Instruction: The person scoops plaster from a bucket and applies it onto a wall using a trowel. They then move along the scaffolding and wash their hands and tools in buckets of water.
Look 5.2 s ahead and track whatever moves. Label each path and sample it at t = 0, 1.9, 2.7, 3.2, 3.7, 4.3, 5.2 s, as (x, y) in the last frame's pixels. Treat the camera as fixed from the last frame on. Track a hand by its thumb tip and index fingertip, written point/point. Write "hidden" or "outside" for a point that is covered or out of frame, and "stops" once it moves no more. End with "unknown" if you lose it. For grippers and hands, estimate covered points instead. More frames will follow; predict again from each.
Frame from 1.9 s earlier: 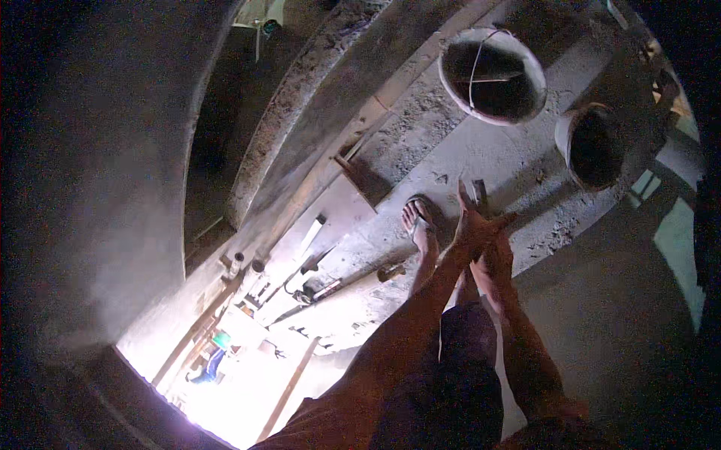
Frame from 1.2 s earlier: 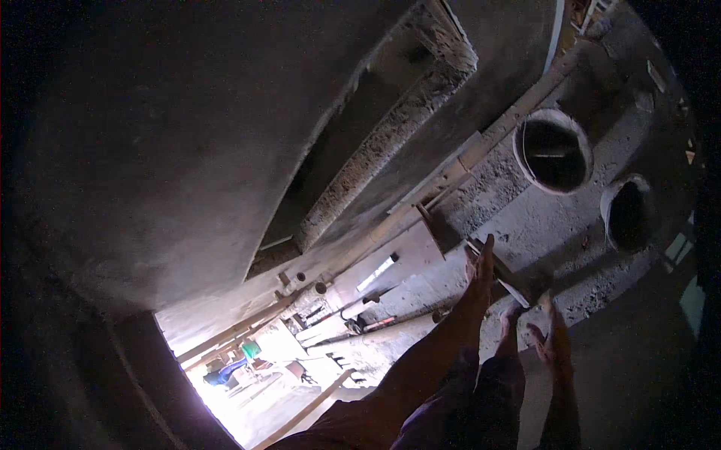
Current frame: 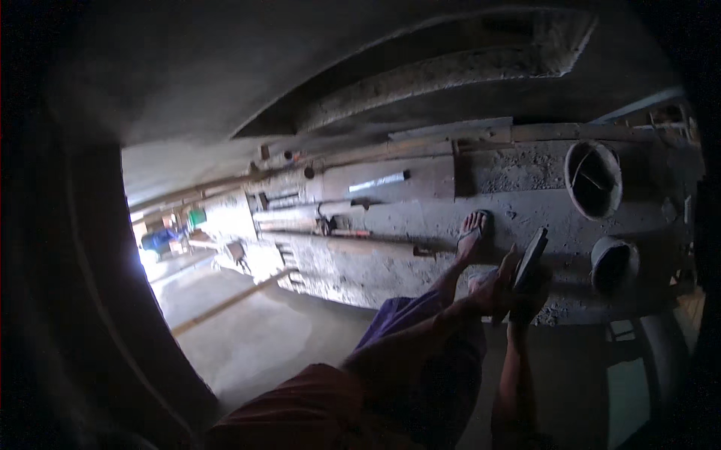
flat rectangular plastering trowel: (530, 261) (390, 216) (422, 264) (443, 291) (478, 289) (459, 272) (465, 290)
left hand: (531, 304)/(525, 258) (360, 212)/(376, 211) (365, 217)/(377, 226) (375, 242)/(375, 239) (360, 274)/(352, 271) (368, 297)/(370, 296) (436, 259)/(436, 256)
right hand: (529, 274)/(534, 265) (435, 257)/(445, 244) (451, 281)/(452, 255) (459, 273)/(474, 257) (474, 269)/(482, 258) (456, 279)/(464, 267) (478, 298)/(477, 300)

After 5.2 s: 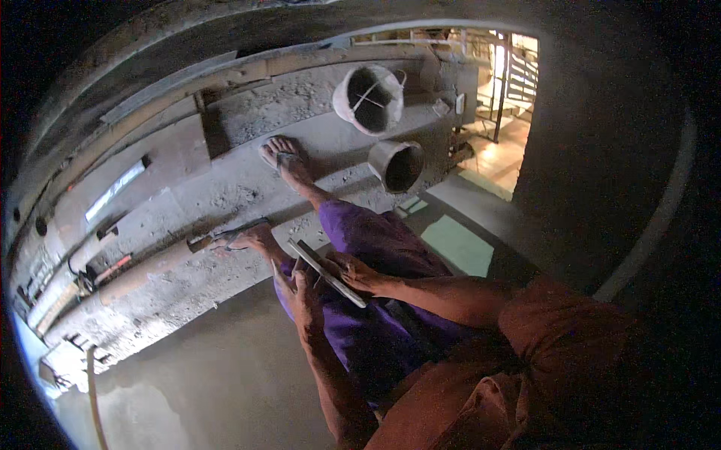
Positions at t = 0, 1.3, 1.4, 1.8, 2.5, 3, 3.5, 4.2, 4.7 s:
flat rectangular plastering trowel: (328, 273) (344, 239) (334, 249) (293, 291) (241, 334) (189, 334) (173, 337) (143, 336) (89, 343)
left hand: (295, 270)/(274, 258) (327, 227)/(329, 221) (315, 239)/(317, 233) (279, 286)/(258, 278) (219, 370)/(218, 359) (254, 380)/(251, 376) (253, 387)/(247, 383) (179, 405)/(179, 407) (114, 443)/(119, 445)
right hand: (332, 267)/(328, 268) (387, 116)/(400, 102) (382, 100)/(394, 89) (303, 240)/(295, 228) (238, 333)/(241, 325) (189, 339)/(193, 331) (177, 342)/(182, 336) (143, 341)/(149, 336) (89, 354)/(87, 337)

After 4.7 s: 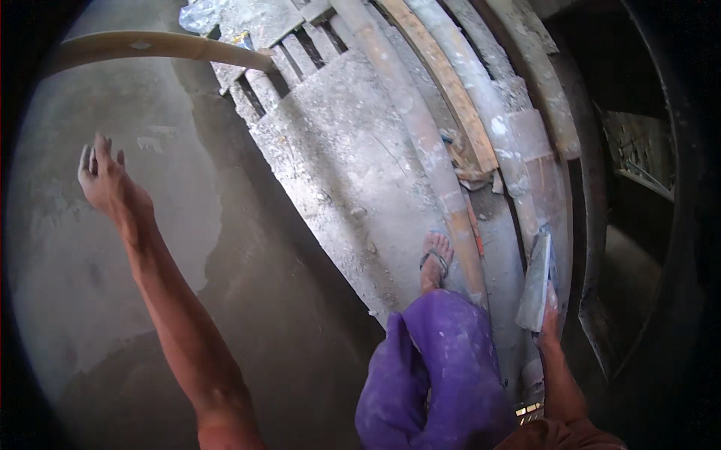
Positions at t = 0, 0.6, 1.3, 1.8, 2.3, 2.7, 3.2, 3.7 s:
flat rectangular plastering trowel: (536, 281) (475, 143) outside outside outside hidden hidden hidden
right hand: (546, 295)/(543, 282) (493, 153)/(481, 153) outside outside outside unknown

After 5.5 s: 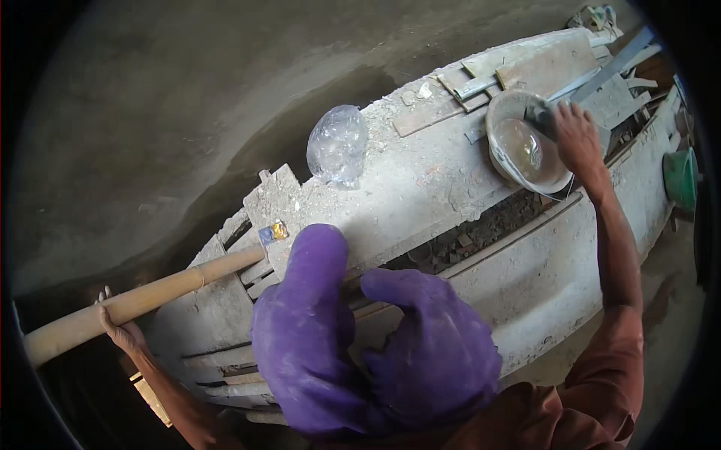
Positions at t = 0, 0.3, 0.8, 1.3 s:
flat rectangular plastering trowel: (558, 124) (541, 126) (517, 139) (469, 121)
clear crumpled plastic bag: (338, 146) (338, 146) (335, 140) (430, 136)
left hand: (98, 309)/(99, 294) (110, 296)/(108, 295) (327, 141)/(305, 116) (326, 131)/(323, 116)
right hand: (563, 128)/(555, 109) (549, 134)/(556, 113) (530, 139)/(525, 124) (487, 119)/(480, 105)

